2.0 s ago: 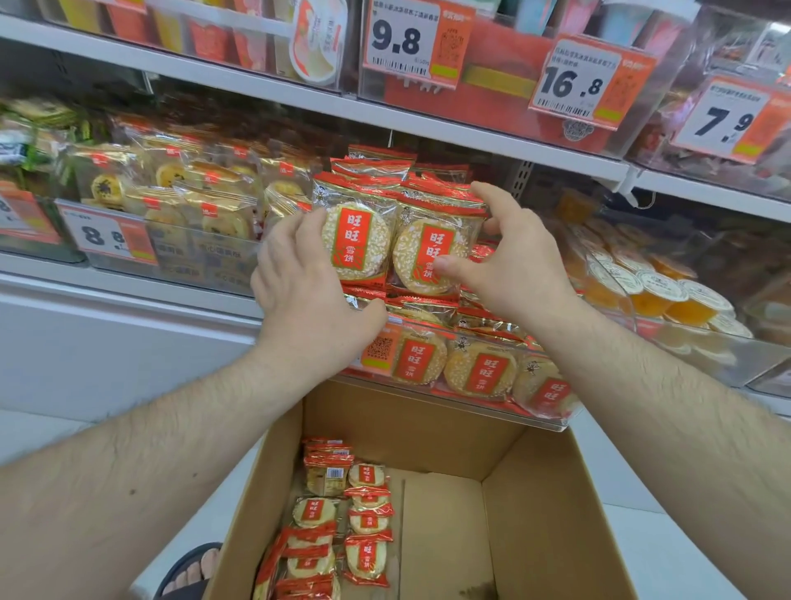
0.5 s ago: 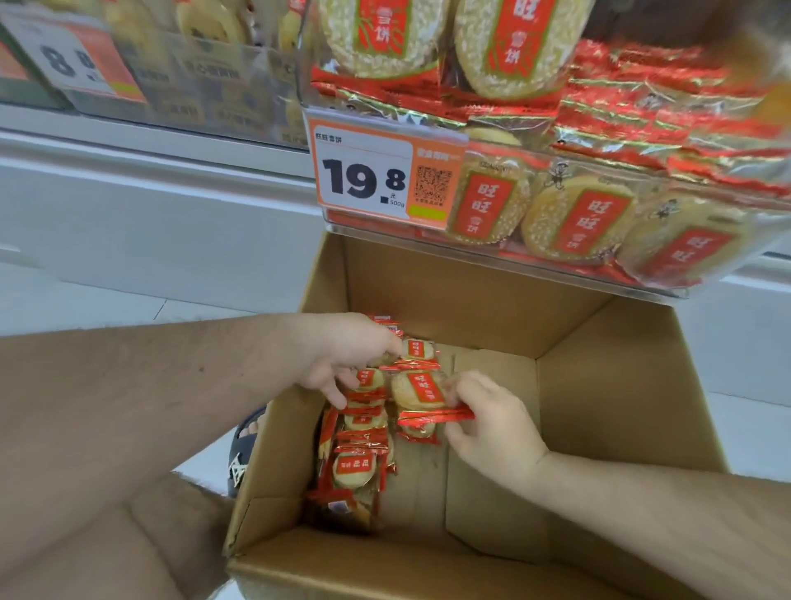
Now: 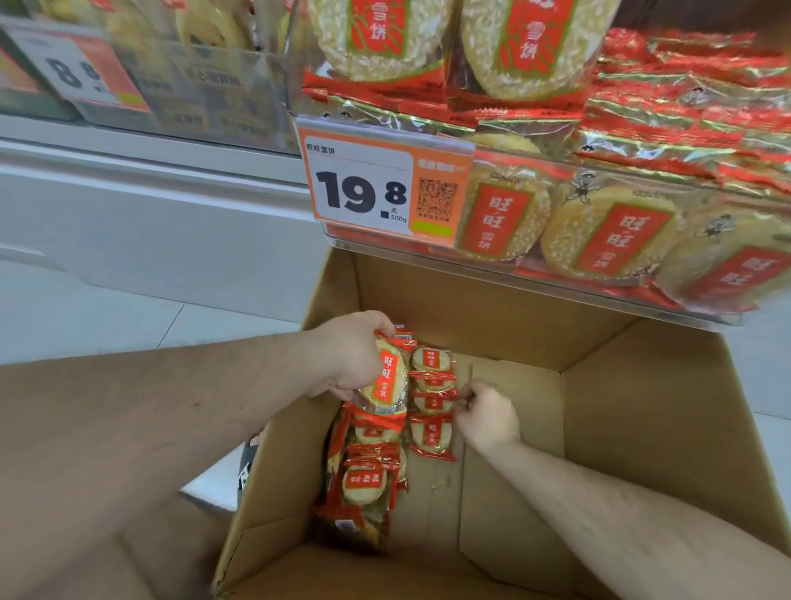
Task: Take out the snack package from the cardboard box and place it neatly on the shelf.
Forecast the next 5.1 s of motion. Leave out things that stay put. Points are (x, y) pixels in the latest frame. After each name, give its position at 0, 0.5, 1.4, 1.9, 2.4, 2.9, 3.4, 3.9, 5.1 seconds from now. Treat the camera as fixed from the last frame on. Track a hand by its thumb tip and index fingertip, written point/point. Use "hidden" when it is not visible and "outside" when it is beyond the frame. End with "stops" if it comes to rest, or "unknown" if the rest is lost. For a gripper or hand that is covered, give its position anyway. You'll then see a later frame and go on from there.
red-edged rice cracker packet: (407, 387) (388, 360) hidden hidden hidden hidden hidden hidden hidden
red-edged rice cracker packet: (431, 360) (434, 363) (644, 348) (790, 192) outside outside outside outside outside
right hand: (463, 407)/(457, 395) (455, 386)/(444, 382) (655, 429)/(673, 430) (759, 246)/(731, 210) outside outside outside outside (452, 407)/(445, 376)

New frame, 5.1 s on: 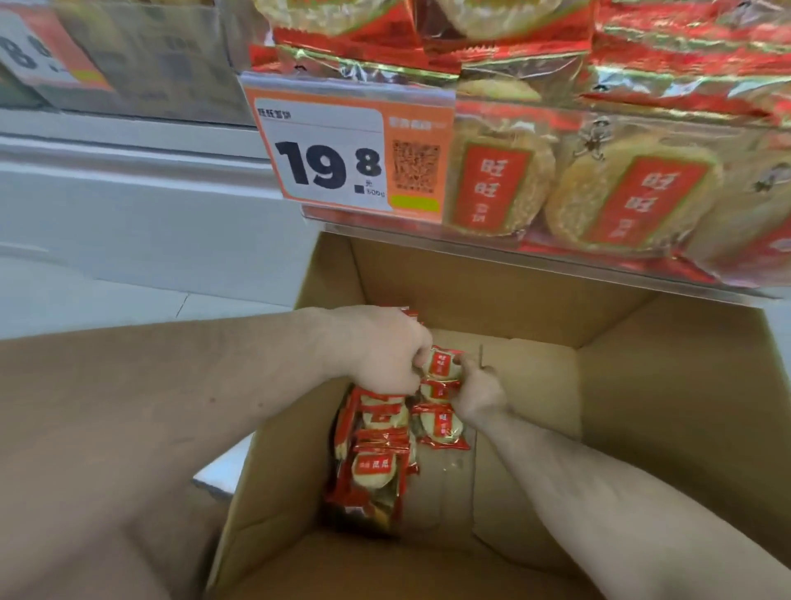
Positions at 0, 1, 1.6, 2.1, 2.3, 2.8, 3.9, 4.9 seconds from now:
red-edged rice cracker packet: (441, 364) (391, 326) (392, 342) (456, 359) hidden hidden hidden hidden
red-edged rice cracker packet: (440, 390) (436, 389) (459, 404) (555, 407) (564, 361) (733, 307) outside outside
left hand: (415, 375)/(421, 365) (383, 332)/(406, 286) (374, 333)/(413, 301) (435, 356)/(484, 307) (504, 334)/(537, 296) (712, 321)/outside (580, 137)/(530, 139) (555, 128)/(548, 124)
right hand: (461, 390)/(453, 358) (459, 384)/(464, 387) (470, 415)/(471, 413) (576, 446)/(549, 406) (593, 411)/(576, 354) (700, 342)/(678, 277) outside outside

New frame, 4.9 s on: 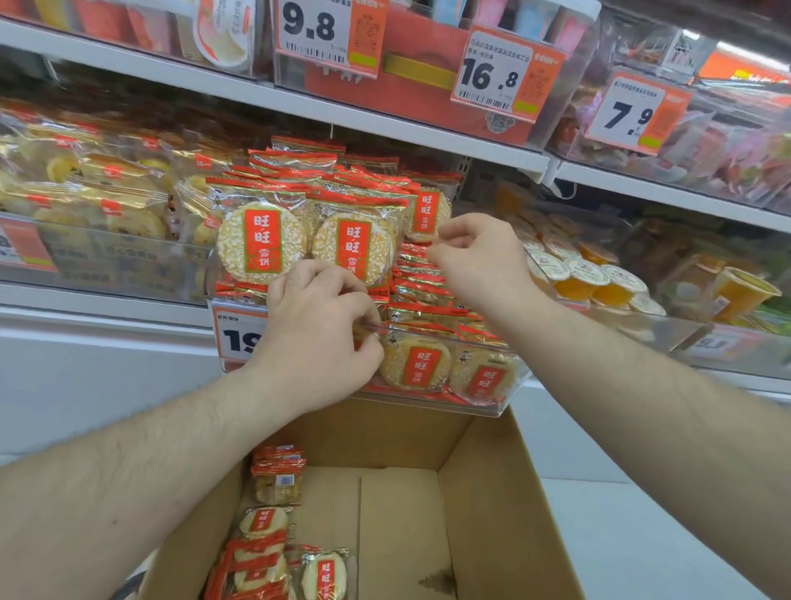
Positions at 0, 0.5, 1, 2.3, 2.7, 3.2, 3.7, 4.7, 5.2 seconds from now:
red-edged rice cracker packet: (325, 578) (325, 578) (320, 579) (263, 475) (279, 467) (332, 468) hidden hidden hidden
red-edged rice cracker packet: hidden hidden hidden outside (352, 532) (418, 455) (394, 434) (433, 383) (493, 260)
left hand: (374, 333)/(373, 329) (375, 459)/(387, 452) (300, 497)/(306, 495) (244, 460)/(295, 438) (261, 452)/(307, 438) (310, 474)/(361, 423) (380, 465)/(396, 400) (421, 400)/(432, 276) (384, 316)/(388, 304)
right hand: (430, 243)/(434, 228) (385, 461)/(385, 477) (331, 592)/(339, 530) (242, 589)/(243, 592) (379, 525)/(369, 515) (458, 490)/(453, 491) (428, 475)/(420, 478) (436, 387)/(438, 357) (492, 265)/(495, 256)

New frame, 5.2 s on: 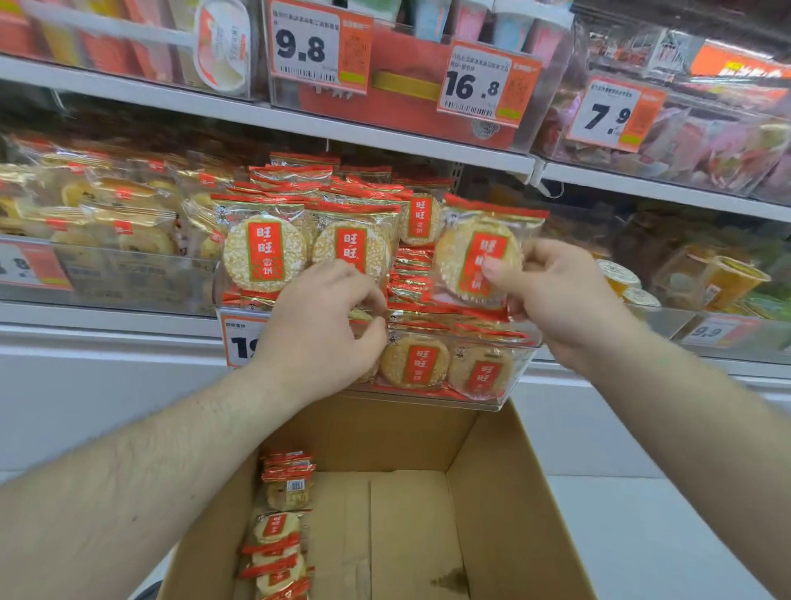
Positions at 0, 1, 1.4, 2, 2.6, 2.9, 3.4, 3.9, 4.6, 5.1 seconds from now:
red-edged rice cracker packet: (482, 260) (424, 229) stops
red-edged rice cracker packet: outside outside outside outside outside (290, 573) (298, 503) (284, 505) (308, 488) (305, 510)
left hand: (382, 318)/(385, 306) (383, 333)/(376, 329) (379, 327)/(377, 319) (354, 446)/(345, 455) (278, 529)/(287, 528) (283, 497)/(284, 505) (285, 506)/(298, 460) (271, 496)/(301, 447) (294, 471)/(342, 438) (293, 492)/(333, 469)
right hand: (481, 264)/(485, 256) (423, 233)/(431, 243) (432, 238)/(453, 233) (365, 408)/(368, 419) outside (311, 569)/(314, 568) (327, 561)/(322, 524) outside (406, 563)/(397, 567) outside/(362, 577)

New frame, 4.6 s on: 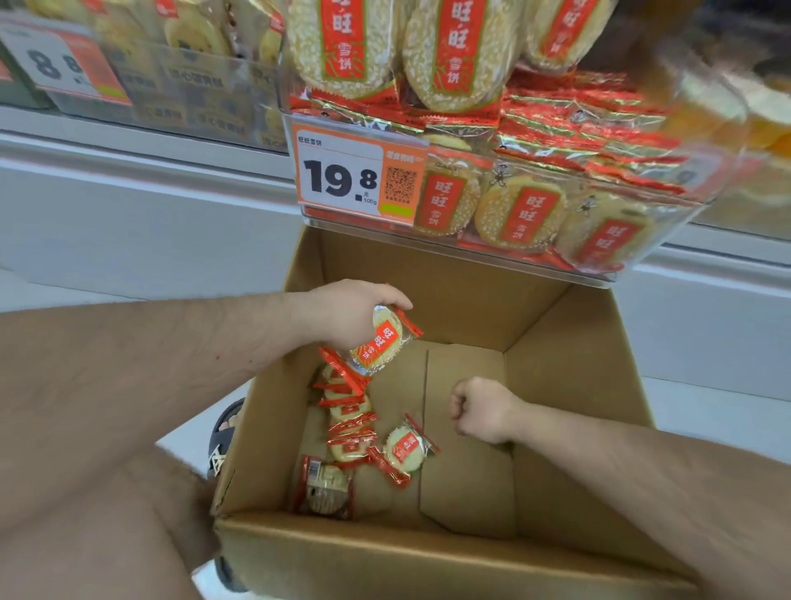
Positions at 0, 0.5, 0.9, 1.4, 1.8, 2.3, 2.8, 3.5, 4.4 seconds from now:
red-edged rice cracker packet: (377, 340) (374, 358) (379, 354) (451, 349) hidden hidden hidden hidden hidden
red-edged rice cracker packet: (405, 448) (401, 444) (414, 442) (512, 392) (528, 360) (566, 227) (670, 1) (554, 47) (569, 30)
left hand: (364, 323)/(413, 299) (362, 343)/(401, 328) (364, 330)/(407, 326) (408, 342)/(479, 317) (483, 351)/(550, 252) (541, 239)/(562, 72) (495, 159)/(504, 125) (486, 174)/(489, 159) (498, 202)/(497, 191)
right hand: (464, 420)/(456, 421) (397, 454)/(416, 424) (423, 448)/(425, 434) (524, 397)/(516, 372) (532, 362)/(562, 302) (635, 210)/(605, 187) (666, 8)/outside (556, 30)/(571, 54) (552, 121)/(556, 94)

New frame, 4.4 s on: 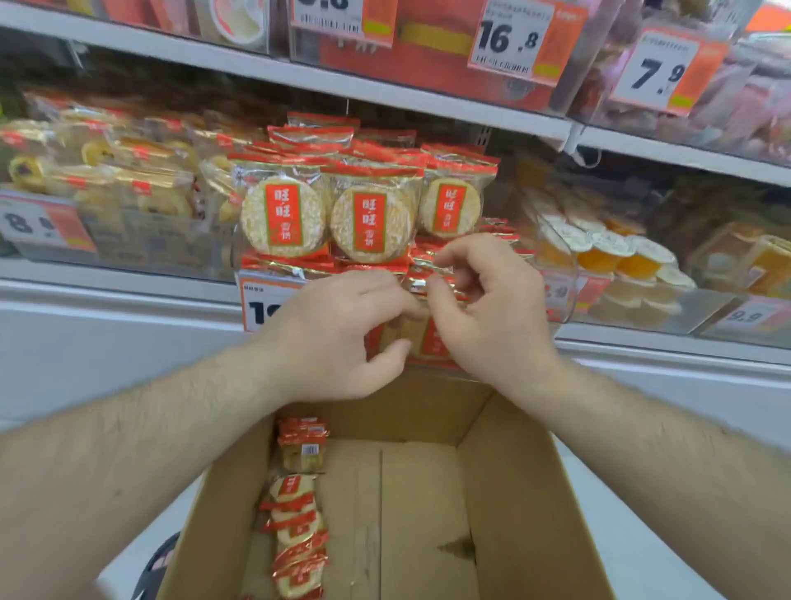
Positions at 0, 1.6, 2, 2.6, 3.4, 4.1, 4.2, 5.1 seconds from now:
red-edged rice cracker packet: hidden (309, 423) (312, 433) (316, 449) hidden hidden hidden hidden
red-edged rice cracker packet: hidden (294, 529) (298, 542) (394, 494) (413, 402) (514, 206) (500, 202) (454, 224)
left hand: (406, 335)/(407, 323) (308, 447)/(311, 385) unknown
right hand: (440, 274)/(439, 258) (334, 449)/(324, 453) (305, 540)/(310, 552) (429, 505)/(421, 504) (431, 440)/(448, 434) (513, 221)/(521, 215) (498, 211)/(508, 199) (455, 224)/(463, 231)

